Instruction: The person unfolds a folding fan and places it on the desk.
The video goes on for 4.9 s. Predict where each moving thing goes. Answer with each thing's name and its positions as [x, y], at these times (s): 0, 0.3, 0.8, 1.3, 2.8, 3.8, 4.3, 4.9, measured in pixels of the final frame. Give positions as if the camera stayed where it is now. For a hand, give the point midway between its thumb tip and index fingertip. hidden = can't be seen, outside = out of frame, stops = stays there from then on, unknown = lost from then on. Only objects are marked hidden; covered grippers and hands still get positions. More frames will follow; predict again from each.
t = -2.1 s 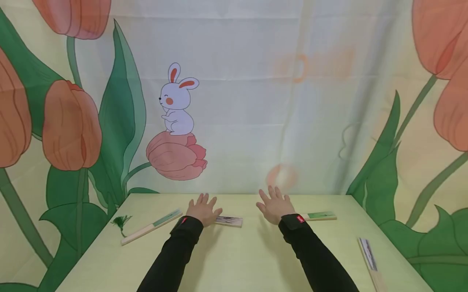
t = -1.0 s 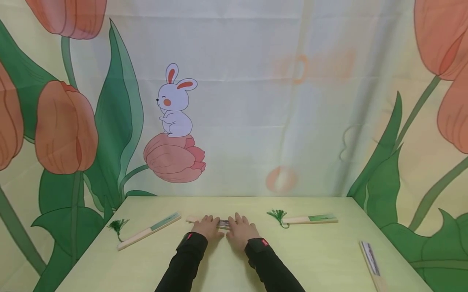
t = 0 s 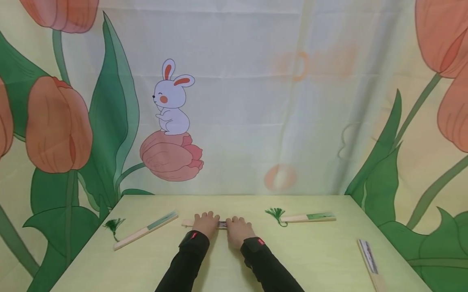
white floral folding fan: [219, 225] [218, 229] [217, 234] [232, 231] [251, 216] [245, 214] stops
left hand: [214, 220] [216, 223] [215, 229] [226, 231] [247, 219] [241, 223] stops
right hand: [228, 224] [228, 227] [231, 236] [251, 231] [250, 219] [249, 219] [250, 218] [252, 216]

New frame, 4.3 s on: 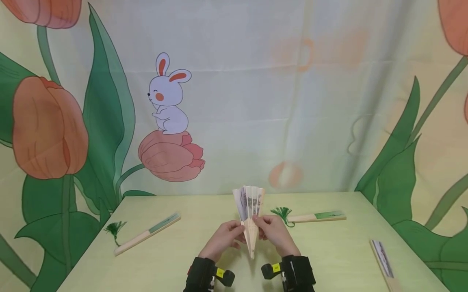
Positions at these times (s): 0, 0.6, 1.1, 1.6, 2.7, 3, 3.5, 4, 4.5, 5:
white floral folding fan: [249, 217] [250, 215] [249, 214] [249, 211] [250, 209] [250, 208] [249, 208] [247, 204] [246, 200] [244, 195]
left hand: [245, 225] [244, 223] [242, 223] [240, 220] [238, 220] [236, 220] [234, 219] [230, 217] [227, 214] [223, 212]
right hand: [254, 221] [256, 219] [258, 218] [259, 216] [265, 212] [266, 211] [267, 210] [271, 209] [273, 206] [276, 206]

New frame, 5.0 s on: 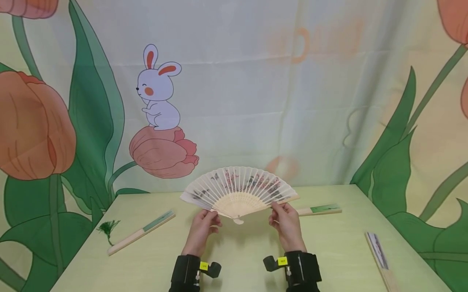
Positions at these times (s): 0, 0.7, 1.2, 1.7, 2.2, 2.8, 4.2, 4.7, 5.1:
white floral folding fan: [239, 191] [238, 190] [244, 192] [247, 198] [238, 206] [231, 221] [217, 236] stops
left hand: [218, 209] [214, 208] [209, 207] [198, 209] [190, 228] [195, 252] [174, 245] [154, 226] [150, 225]
right hand: [271, 202] [272, 199] [278, 201] [282, 203] [269, 198] [262, 202] [241, 200] [207, 210] [178, 232]

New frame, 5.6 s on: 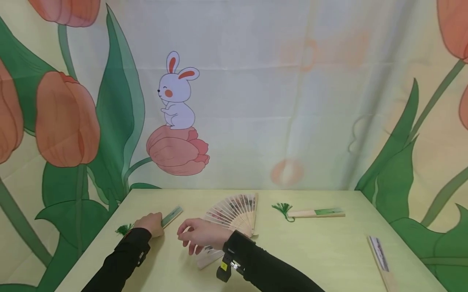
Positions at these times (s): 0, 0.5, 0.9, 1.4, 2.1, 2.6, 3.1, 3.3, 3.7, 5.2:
green folding fan with tassel: [156, 225] [167, 221] [176, 217] [207, 213] [242, 204] [257, 205] [251, 203] [251, 203] [250, 203] [249, 199]
right hand: [180, 234] [179, 242] [189, 229] [214, 209] [242, 199] [257, 198] [252, 198] [251, 198] [250, 197] [254, 193]

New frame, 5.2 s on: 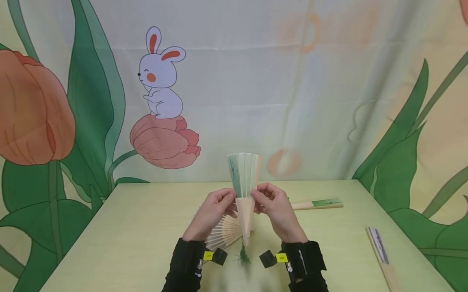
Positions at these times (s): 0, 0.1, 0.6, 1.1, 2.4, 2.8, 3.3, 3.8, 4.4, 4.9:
green folding fan with tassel: [245, 197] [245, 197] [245, 194] [245, 192] [245, 184] [246, 182] [246, 182] [245, 180] [245, 179] [244, 177]
left hand: [239, 191] [239, 191] [237, 192] [235, 192] [227, 188] [225, 189] [224, 191] [222, 191] [219, 192] [217, 191]
right hand: [251, 190] [251, 190] [255, 189] [258, 188] [267, 187] [270, 185] [271, 187] [272, 187] stops

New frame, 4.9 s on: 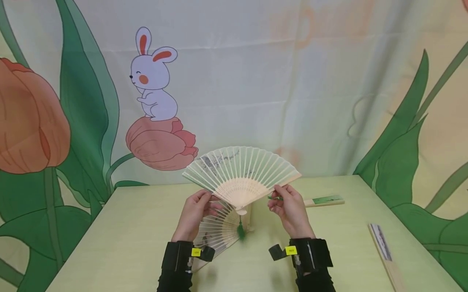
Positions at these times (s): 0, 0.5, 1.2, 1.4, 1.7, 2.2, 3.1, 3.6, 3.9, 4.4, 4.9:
green folding fan with tassel: [241, 177] [242, 174] [245, 169] [246, 171] [246, 172] [240, 178] [168, 185] [137, 200] [137, 210] [141, 219] [146, 221]
left hand: [214, 192] [213, 191] [214, 190] [216, 190] [217, 191] [207, 191] [142, 207] [116, 225] [119, 232] [123, 243] [131, 246]
right hand: [273, 185] [275, 185] [282, 184] [284, 184] [285, 185] [276, 187] [211, 181] [185, 188] [185, 192] [184, 200] [186, 202]

